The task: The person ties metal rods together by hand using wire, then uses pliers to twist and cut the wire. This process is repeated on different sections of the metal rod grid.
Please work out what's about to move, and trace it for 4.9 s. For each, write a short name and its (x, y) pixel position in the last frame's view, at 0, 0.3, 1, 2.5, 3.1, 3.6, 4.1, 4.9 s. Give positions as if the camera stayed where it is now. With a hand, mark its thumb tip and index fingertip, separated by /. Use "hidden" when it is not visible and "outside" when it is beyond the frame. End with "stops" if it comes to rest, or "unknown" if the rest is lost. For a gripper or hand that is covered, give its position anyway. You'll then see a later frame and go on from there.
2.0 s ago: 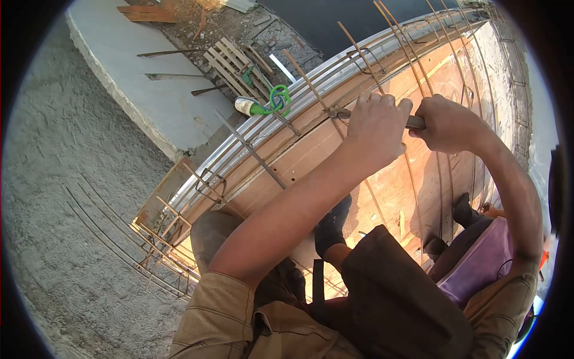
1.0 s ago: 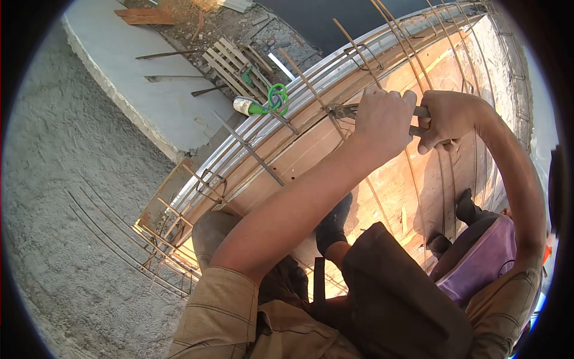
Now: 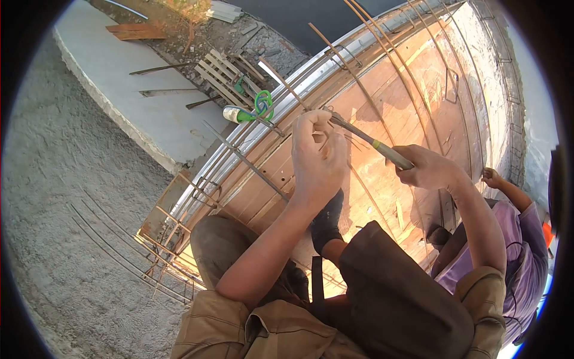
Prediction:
long-handled metal pliers: (375, 144) (366, 152) (416, 148) stops
short piece of tie wire: (330, 136) (328, 149) (353, 142) (351, 57) (346, 54) (342, 57) (333, 49) (338, 46)
left hand: (342, 133)/(329, 112) (329, 142)/(334, 142) (356, 140)/(360, 137) (319, 38)/(323, 48) (337, 42)/(336, 47) (334, 50)/(339, 62) (324, 45)/(324, 44) (334, 45)/(329, 47)
right hand: (405, 175)/(395, 163) (387, 195)/(376, 179) (370, 158)/(360, 148) (381, 69)/(379, 72) (366, 60)/(364, 66) (366, 59)/(363, 60) (349, 56)/(351, 55) (348, 54)/(350, 54)

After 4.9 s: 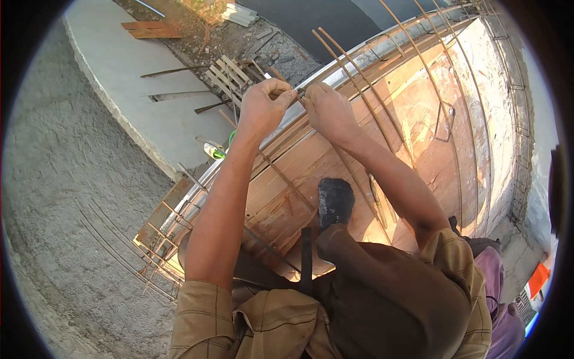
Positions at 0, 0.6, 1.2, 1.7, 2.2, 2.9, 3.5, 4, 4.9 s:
short piece of tie wire: (299, 92) (307, 97) (303, 102) (307, 92) (304, 96) (309, 121) hidden hidden (305, 97)
left hand: (293, 93)/(289, 94) (305, 92)/(302, 83) (302, 107)/(301, 82) (301, 97)/(298, 83) (298, 93)/(299, 86) (313, 83)/(316, 79) (178, 213)/(172, 208) (210, 223)/(183, 197) (221, 222)/(190, 199)
right hand: (310, 100)/(313, 99) (313, 97)/(312, 95) (309, 110)/(304, 103) (312, 87)/(306, 79) (313, 95)/(312, 92) (297, 124)/(297, 115) (309, 107)/(310, 104) (307, 106)/(304, 102) (379, 200)/(391, 184)

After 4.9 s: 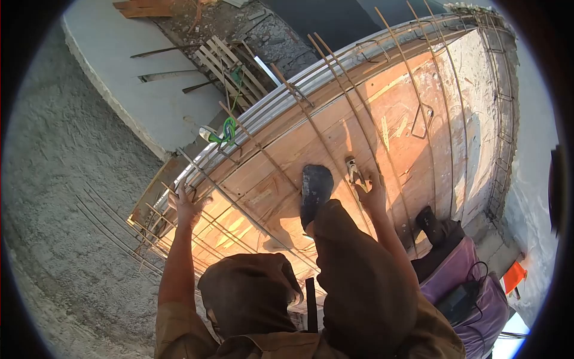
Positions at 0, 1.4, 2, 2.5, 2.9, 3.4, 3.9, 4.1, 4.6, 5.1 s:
long-handled metal pliers: (358, 180) (352, 106) (336, 95) (317, 108) (320, 108) (322, 105) (336, 104) (324, 100) (334, 98) (321, 100)
left hand: (214, 201)/(185, 180) (199, 194)/(186, 173) (200, 194)/(186, 175) (212, 200)/(185, 176) stops
right hand: (356, 185)/(367, 172) (348, 105)/(326, 82) (314, 89)/(304, 73) (325, 121)/(336, 113) (333, 108)/(327, 95) (312, 103)/(338, 104) (343, 120)/(345, 102) (335, 89)/(309, 76) (342, 110)/(340, 102) (334, 104)/(324, 78)

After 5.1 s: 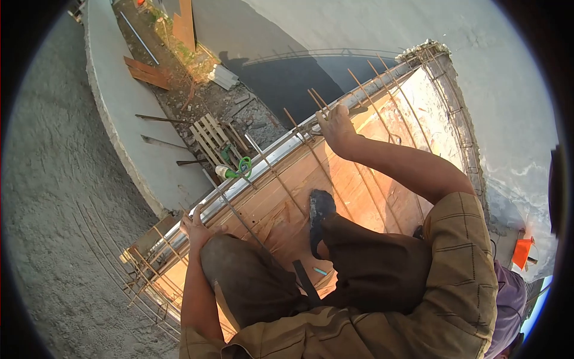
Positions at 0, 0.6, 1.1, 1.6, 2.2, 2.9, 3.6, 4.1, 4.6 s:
long-handled metal pliers: (323, 128) (332, 145) (330, 142) (351, 187) hidden hidden hidden hidden hidden
bundle of thin tie wires: hidden hidden hidden hidden hidden (300, 354) (243, 347) (230, 346) (224, 328)
left hand: (225, 231)/(200, 206) (226, 231)/(200, 206) (227, 230)/(200, 206) (221, 228)/(200, 203) (241, 320)/(236, 315) (308, 337)/(312, 336) (241, 355)/(240, 355) (225, 358)/(225, 353) (219, 337)/(218, 334)
right hand: (332, 129)/(323, 113) (334, 155)/(339, 154) (333, 150)/(337, 147) (356, 201)/(361, 191) (362, 138)/(363, 134) (259, 111)/(269, 108) (219, 354)/(208, 349) (203, 347)/(195, 336) (170, 300)/(170, 303)

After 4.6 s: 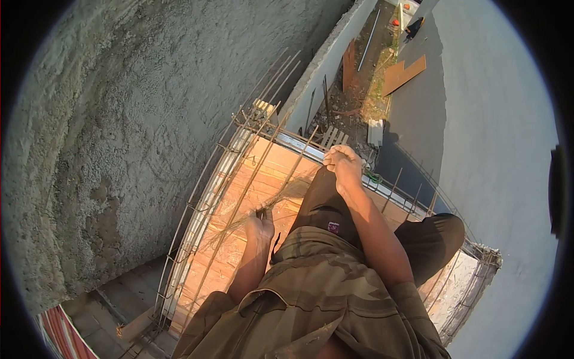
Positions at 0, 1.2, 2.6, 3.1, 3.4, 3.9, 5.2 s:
short piece of tie wire: (309, 173) (418, 211) (395, 251) (393, 244) (392, 246) (398, 243) (438, 252)
left hand: (248, 209)/(255, 207) (353, 131)/(355, 132) (390, 247)/(384, 254) (379, 251)/(398, 229) (379, 254)/(400, 239) (395, 247)/(381, 253) (446, 228)/(446, 223)
right hand: (332, 150)/(330, 150) (424, 210)/(422, 207) (399, 263)/(399, 257) (376, 264)/(377, 261) (371, 263)/(375, 260) (392, 259)/(397, 258) (433, 262)/(435, 259)

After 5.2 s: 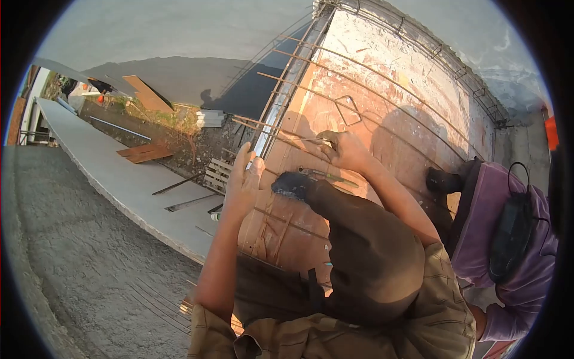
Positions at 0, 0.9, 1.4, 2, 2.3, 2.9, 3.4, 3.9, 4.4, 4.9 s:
long-handled metal pliers: (325, 176) (359, 104) (350, 96) stops
short piece of tie wire: (309, 140) (365, 106) (331, 125) (323, 115) (317, 111) (282, 117) (265, 122) (262, 118) stops
long rusty rebar rod: (303, 149) (357, 172) (334, 159) (323, 136) (324, 140) (308, 127) (303, 113) stops
left hand: (258, 160)/(253, 149) (244, 109)/(239, 109) (248, 101)/(236, 95) (246, 105)/(238, 100) (249, 115)/(250, 116) (253, 121)/(257, 122) (250, 124)/(251, 127) (253, 119)/(253, 117) (259, 115)/(261, 111) (262, 123)/(262, 119)
right hand: (325, 152)/(322, 140) (364, 112)/(367, 111) (336, 132)/(336, 126) (331, 123)/(331, 118) (329, 121)/(331, 115) (304, 118)/(300, 118) (283, 118)/(284, 119) (278, 117)/(276, 118) (262, 121)/(262, 128) (260, 117)/(263, 123)

